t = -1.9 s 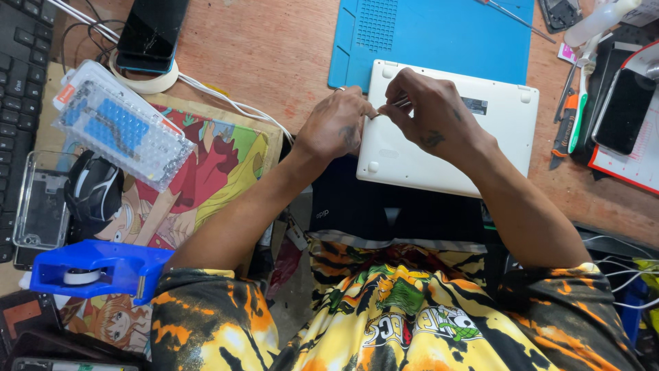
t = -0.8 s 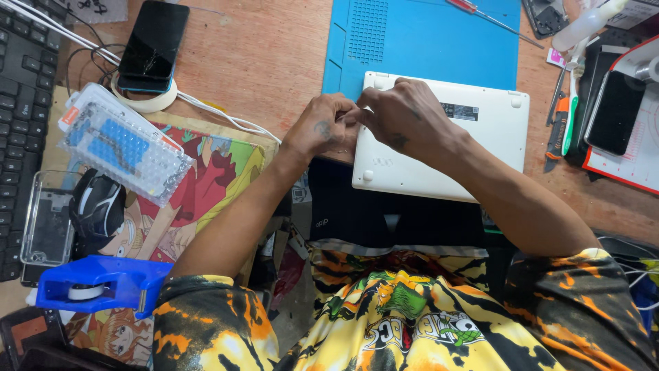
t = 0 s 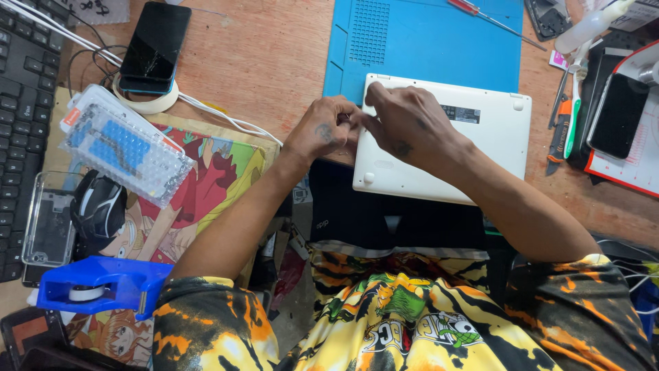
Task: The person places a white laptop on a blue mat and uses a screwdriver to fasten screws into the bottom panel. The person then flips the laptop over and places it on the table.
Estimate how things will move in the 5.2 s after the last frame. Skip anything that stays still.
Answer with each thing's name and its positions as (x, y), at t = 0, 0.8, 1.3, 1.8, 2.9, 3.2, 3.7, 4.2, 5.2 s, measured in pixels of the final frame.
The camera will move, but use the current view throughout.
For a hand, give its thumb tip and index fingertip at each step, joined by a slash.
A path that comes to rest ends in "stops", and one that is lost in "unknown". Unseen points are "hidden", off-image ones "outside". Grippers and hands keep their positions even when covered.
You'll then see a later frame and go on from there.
silver precision screwdriver with red cap: (369, 111) (371, 118) (395, 14) outside (395, 76) (400, 78) (441, 109) (552, 108) (538, 86)
left hand: (351, 123)/(362, 121) (362, 113)/(359, 109) (361, 115)/(354, 113) (362, 117)/(353, 114) (352, 88)/(350, 86) (353, 88)/(352, 87) (384, 114)/(385, 109) (390, 134)/(394, 106) (390, 140)/(391, 122)
right hand: (366, 116)/(377, 110) (368, 122)/(373, 106) (383, 19)/(389, 15) outside (385, 78)/(396, 70) (391, 80)/(403, 73) (430, 114)/(444, 104) (540, 108)/(560, 108) (526, 89)/(543, 77)

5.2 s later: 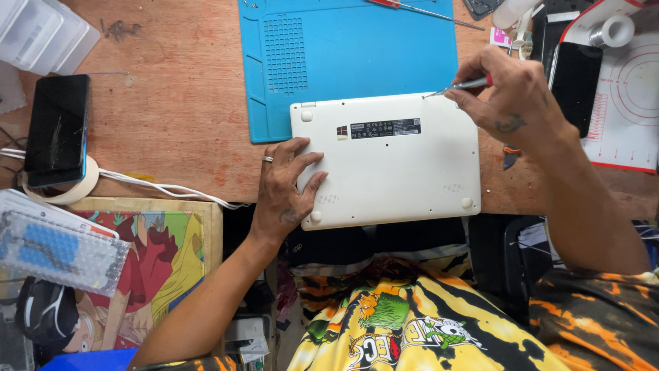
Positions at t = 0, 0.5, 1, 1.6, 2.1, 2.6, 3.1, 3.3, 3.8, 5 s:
silver precision screwdriver with red cap: (461, 87) (435, 80) (439, 78) (441, 74) (439, 79) (436, 76) (292, 4) (277, 1) (299, 34) (340, 124)
left hand: (325, 177)/(321, 158) (323, 177)/(320, 158) (323, 176)/(320, 158) (322, 174)/(319, 158) (322, 174)/(319, 158) (321, 173)/(317, 158) (309, 161)/(303, 144) (303, 158)/(299, 143) (282, 133)/(274, 121) (299, 145)/(294, 146)
right hand: (450, 91)/(464, 76) (424, 74)/(441, 62) (425, 72)/(436, 61) (431, 75)/(442, 64) (430, 78)/(440, 62) (422, 77)/(436, 63) (281, 9)/(287, 5) (267, 3)/(274, 1) (289, 39)/(296, 29) (330, 130)/(339, 119)

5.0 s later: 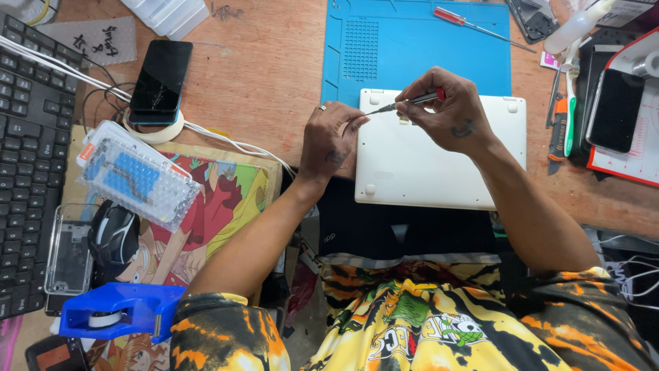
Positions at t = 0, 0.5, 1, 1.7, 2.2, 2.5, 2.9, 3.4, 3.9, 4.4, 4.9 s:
silver precision screwdriver with red cap: (408, 102) (406, 112) (415, 131) (577, 99) (565, 92) (553, 77) (549, 75) (555, 70) (551, 76) (549, 81) (557, 75)
left hand: (366, 118)/(360, 118) (370, 125)/(366, 125) (379, 133)/(375, 129) (378, 136)/(375, 109) (377, 140)/(370, 116) stops
right hand: (398, 107)/(407, 98) (395, 115)/(409, 108) (401, 135)/(413, 127) (561, 94)/(574, 95) (553, 90)/(567, 90) (547, 76)/(552, 64) (544, 67)/(553, 52) (542, 65)/(556, 57) (539, 66)/(552, 61) (547, 70)/(560, 71) (537, 83)/(557, 69)

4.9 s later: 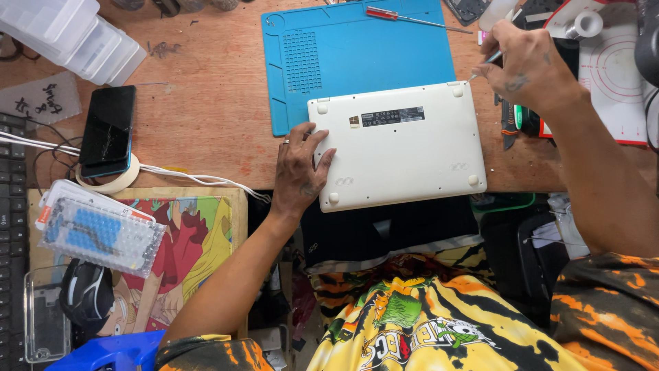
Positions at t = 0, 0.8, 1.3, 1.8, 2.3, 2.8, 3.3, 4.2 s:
silver precision screwdriver with red cap: (492, 57) (306, 16) (303, 16) (337, 89) (345, 105) (357, 121) (454, 112) (499, 117)
left hand: (333, 152)/(324, 134) (332, 150)/(325, 135) (326, 143)/(319, 130) (305, 122)/(293, 112) (307, 124)/(306, 120) (325, 135)/(321, 135) (322, 145)/(316, 140) (324, 161)/(322, 136)
right hand: (476, 68)/(491, 51) (297, 16)/(304, 11) (294, 17)/(302, 11) (329, 93)/(342, 83) (339, 111)/(351, 102) (345, 127)/(360, 115) (457, 106)/(469, 101) (508, 112)/(511, 110)

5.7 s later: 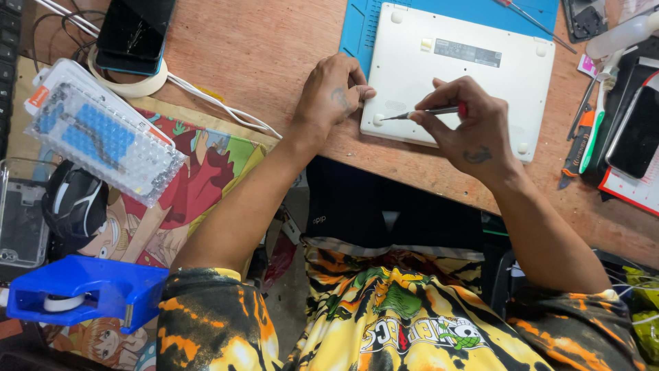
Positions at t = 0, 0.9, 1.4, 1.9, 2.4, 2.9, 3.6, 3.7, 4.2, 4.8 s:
silver precision screwdriver with red cap: (427, 112) (376, 103) (377, 108) (380, 108) (379, 110) (376, 107) (378, 111) (379, 110) (382, 111) outside
right hand: (415, 113)/(430, 103) (353, 109)/(371, 83) (365, 112)/(374, 96) (369, 124)/(381, 99) (379, 113)/(380, 99) (376, 117)/(389, 106) (373, 124)/(380, 104) (371, 126)/(382, 103) (376, 124)/(386, 103) outside

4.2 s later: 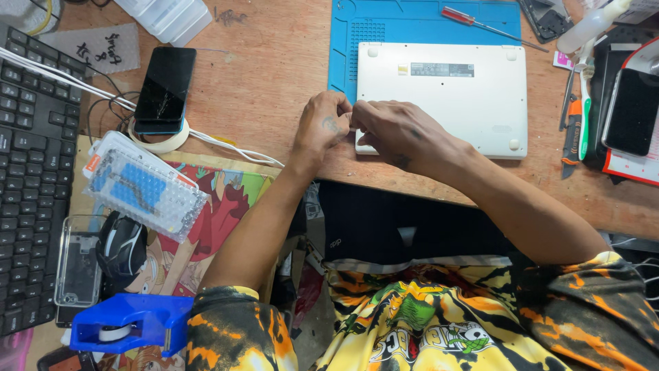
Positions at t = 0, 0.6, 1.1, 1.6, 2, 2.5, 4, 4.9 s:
silver precision screwdriver with red cap: (359, 130) (383, 15) outside (395, 56) (399, 75) (420, 82) (417, 132) (418, 136)
left hand: (353, 114)/(347, 117) (361, 118)/(347, 117) (360, 118)/(346, 115) (353, 86)/(343, 72) (359, 87)/(357, 86) (372, 95)/(373, 93) (369, 114)/(375, 107) (372, 112)/(370, 99)
right hand: (357, 142)/(362, 123) (374, 15)/(385, 11) outside (384, 55)/(400, 48) (390, 76)/(404, 70) (411, 79)/(424, 73) (408, 131)/(411, 120) (412, 142)/(416, 127)

